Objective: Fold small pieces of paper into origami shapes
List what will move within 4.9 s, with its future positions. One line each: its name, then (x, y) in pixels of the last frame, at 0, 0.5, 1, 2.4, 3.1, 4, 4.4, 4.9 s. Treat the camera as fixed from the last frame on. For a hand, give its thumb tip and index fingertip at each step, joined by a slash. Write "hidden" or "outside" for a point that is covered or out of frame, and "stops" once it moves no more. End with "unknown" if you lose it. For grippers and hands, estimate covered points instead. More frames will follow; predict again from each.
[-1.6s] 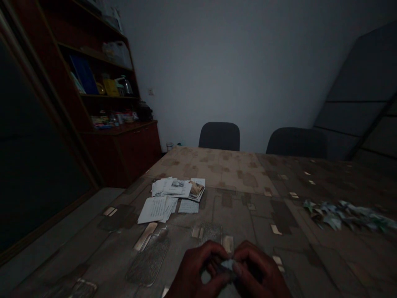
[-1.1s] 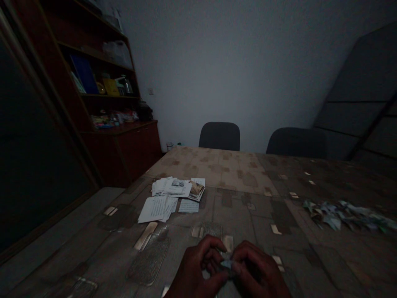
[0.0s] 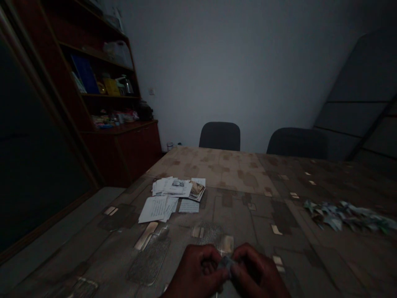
small pale blue folded paper: (226, 264) (228, 264) (228, 260) (229, 267) (233, 281) (228, 267) (226, 255) (232, 262)
left hand: (228, 274)/(222, 277) (230, 277)/(224, 271) (227, 266)/(223, 267) (226, 268)/(226, 275) (225, 276)/(226, 285) (226, 261)/(220, 273) (221, 251)/(217, 262) (229, 254)/(224, 276)
right hand: (232, 267)/(233, 271) (233, 259)/(236, 267) (229, 262)/(236, 270) (233, 268)/(233, 272) (234, 262)/(233, 277) (233, 266)/(236, 276) (235, 260)/(234, 263) (240, 272)/(237, 280)

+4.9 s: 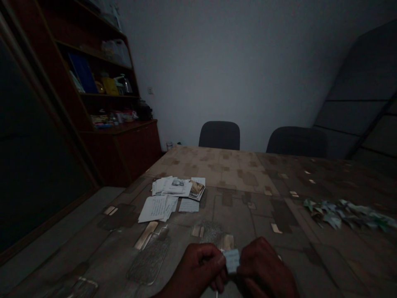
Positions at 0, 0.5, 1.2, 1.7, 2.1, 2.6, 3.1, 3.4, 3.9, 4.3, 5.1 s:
small pale blue folded paper: (232, 261) (228, 260) (228, 260) (228, 263) (227, 271) (228, 277) (229, 279) (227, 281) (228, 268) (232, 266) (226, 263)
left hand: (229, 253)/(224, 275) (224, 257)/(219, 269) (226, 268)/(223, 276) (227, 265)/(227, 267) (226, 266)/(224, 275) (225, 267)/(224, 276) (224, 269)/(224, 275) (223, 269)/(223, 277) (227, 264)/(224, 268) (234, 269)/(228, 272) (221, 258)/(223, 258)
right hand: (240, 271)/(237, 279) (244, 253)/(239, 257) (233, 262)/(234, 263) (234, 260)/(236, 272) (233, 263)/(234, 275) (232, 265)/(235, 276) (232, 266)/(236, 277) (230, 266)/(234, 279) (232, 260)/(233, 272) (227, 273)/(231, 281) (233, 271)/(229, 264)

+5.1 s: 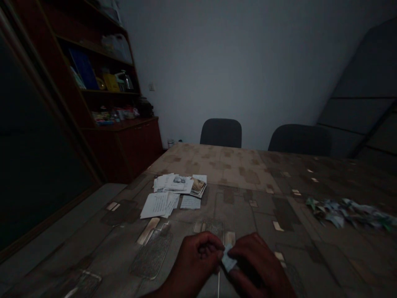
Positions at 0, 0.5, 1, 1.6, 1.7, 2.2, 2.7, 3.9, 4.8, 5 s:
left hand: (222, 255)/(224, 254) (219, 272)/(225, 264) (223, 271)/(221, 267) (226, 270)/(220, 270) (227, 271)/(220, 270) (227, 263)/(222, 269) (220, 262)/(221, 268) (222, 262)/(223, 267) (219, 261)/(221, 263) (219, 264)/(222, 263)
right hand: (235, 267)/(231, 261) (232, 276)/(227, 264) (232, 269)/(228, 268) (232, 266)/(230, 269) (231, 264)/(231, 270) (229, 260)/(232, 269) (232, 267)/(230, 267) (233, 259)/(235, 266) (234, 257)/(233, 262) (235, 253)/(236, 261)

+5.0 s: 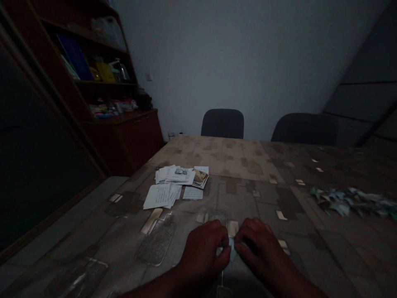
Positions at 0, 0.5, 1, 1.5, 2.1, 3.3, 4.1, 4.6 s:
small pale blue folded paper: (231, 249) (233, 249) (230, 248) (231, 242) (229, 243) (229, 240) (229, 240) (232, 244)
left hand: (222, 251)/(225, 250) (222, 250)/(226, 250) (221, 249)/(227, 245) (229, 248)/(228, 253) (225, 257)/(229, 253) (215, 235)/(223, 238) (226, 238)/(225, 247) (229, 247)/(229, 252)
right hand: (238, 241)/(239, 248) (239, 243)/(241, 248) (240, 243)/(240, 247) (241, 242)/(241, 246) (239, 242)/(240, 246) (237, 245)/(238, 251) (240, 241)/(237, 249) (238, 249)/(243, 258)

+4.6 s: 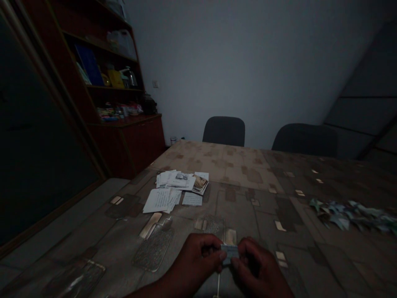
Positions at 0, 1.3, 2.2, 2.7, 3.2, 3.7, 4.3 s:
small pale blue folded paper: (230, 253) (228, 253) (222, 258) (223, 267) (229, 262) (230, 266) (229, 269)
left hand: (227, 256)/(226, 261) (230, 255)/(223, 256) (222, 251)/(226, 246) (220, 261)/(224, 258) (224, 274)/(225, 278) (224, 282)/(228, 280) (222, 283)/(227, 284)
right hand: (236, 258)/(240, 268) (232, 253)/(237, 263) (233, 262)/(228, 265) (228, 272)/(226, 272) (231, 261)/(232, 271) (238, 269)/(238, 276) (239, 264)/(235, 267)

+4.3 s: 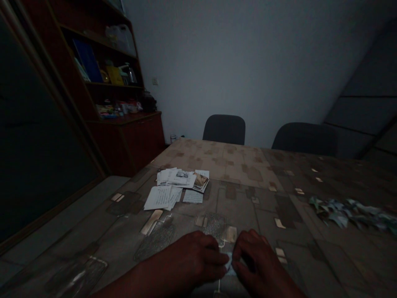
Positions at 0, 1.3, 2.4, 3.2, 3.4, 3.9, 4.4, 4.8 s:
small pale blue folded paper: (230, 265) (232, 263) (230, 267) (227, 254) (227, 256) (228, 262) (229, 249) (229, 247)
left hand: (223, 279)/(228, 279) (224, 282)/(231, 275) (213, 265)/(230, 273) (226, 264)/(225, 267) (225, 261)/(223, 262) (226, 263)/(218, 272) (225, 252)/(216, 262) (225, 250)/(219, 259)
right hand: (239, 261)/(235, 264) (242, 258)/(235, 256) (236, 262)/(234, 258) (235, 254)/(237, 259) (234, 255)/(236, 258) (231, 252)/(235, 263) (230, 252)/(234, 262) (233, 248)/(233, 260)

